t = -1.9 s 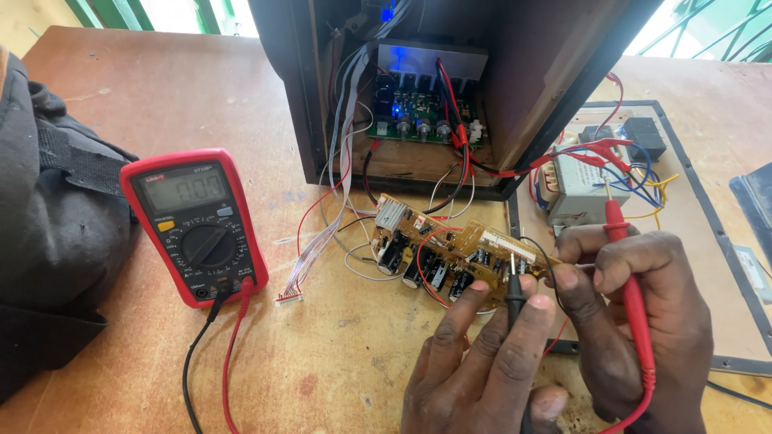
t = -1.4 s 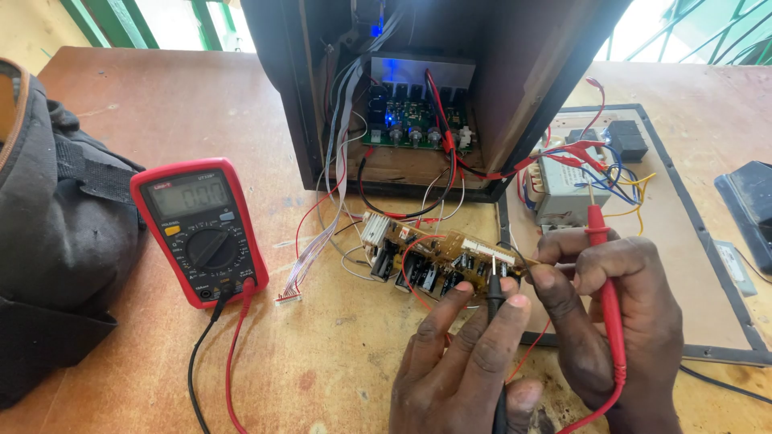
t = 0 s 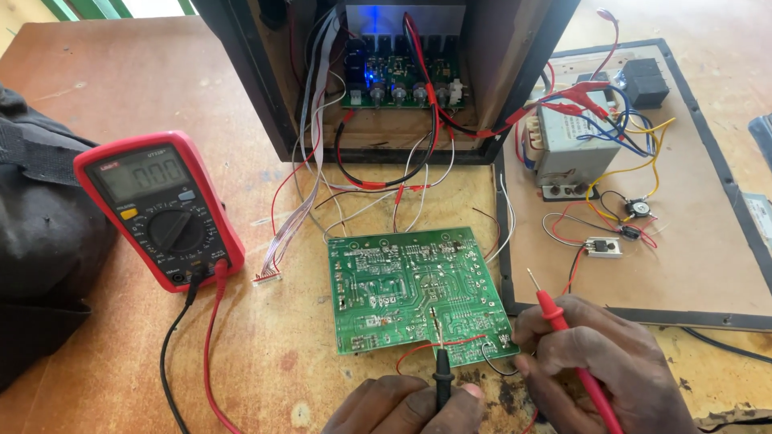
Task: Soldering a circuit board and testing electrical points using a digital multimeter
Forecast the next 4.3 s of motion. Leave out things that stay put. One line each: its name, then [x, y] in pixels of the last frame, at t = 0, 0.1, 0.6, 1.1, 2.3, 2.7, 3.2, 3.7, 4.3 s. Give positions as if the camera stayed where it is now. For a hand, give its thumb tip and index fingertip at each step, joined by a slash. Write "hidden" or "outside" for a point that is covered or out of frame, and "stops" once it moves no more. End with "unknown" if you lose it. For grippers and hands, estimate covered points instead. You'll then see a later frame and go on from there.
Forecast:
green and tan circuit board: [419, 293] [412, 298] [411, 301] [404, 300] [404, 300] [396, 296] [394, 301] [398, 296] [400, 294]
black multimeter probe: [443, 377] [447, 381] [447, 390] [425, 395] outside [312, 428] [306, 425] [298, 408] [373, 390]
red multimeter probe: [579, 359] [576, 362] [565, 356] [564, 359] [563, 354] [562, 343] stops
left hand: [470, 398]/[479, 391] [472, 396]/[480, 396] [477, 394]/[481, 400] [459, 402]/[466, 395] [403, 403]/[373, 424] [355, 390]/[318, 391] [336, 384]/[316, 379] [337, 373]/[306, 362] [421, 382]/[405, 377]
right hand: [514, 351]/[555, 372] [509, 355]/[547, 373] [500, 363]/[537, 370] [493, 372]/[533, 377] [493, 357]/[529, 365] [503, 329]/[520, 334] [501, 333]/[514, 330] [501, 332]/[520, 340] [500, 336]/[520, 338]

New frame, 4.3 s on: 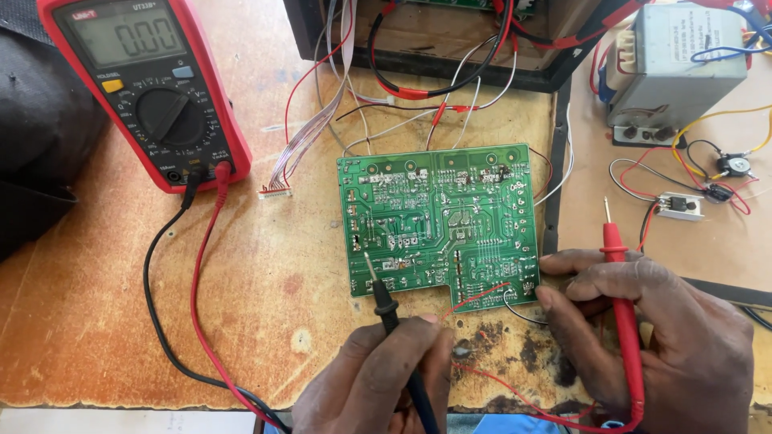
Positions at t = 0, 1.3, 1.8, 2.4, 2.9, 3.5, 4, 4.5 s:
black multimeter probe: [393, 328] [457, 354] [453, 355] stops
left hand: [448, 327]/[433, 320] [483, 370]/[504, 359] [483, 357]/[497, 364] [481, 355]/[491, 361] [482, 356]/[493, 359] [484, 356]/[491, 359] [483, 361]/[490, 356] [480, 364]/[492, 359]

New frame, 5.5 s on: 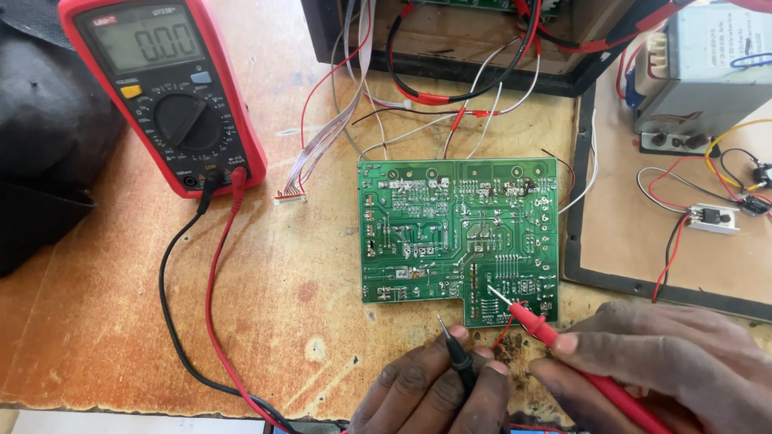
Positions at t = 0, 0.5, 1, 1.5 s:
red multimeter probe: [579, 364] [548, 359] [551, 350] [558, 345]
right hand: [538, 368]/[560, 334] [542, 389]/[514, 333] [537, 374]/[520, 322] [541, 364]/[530, 312]

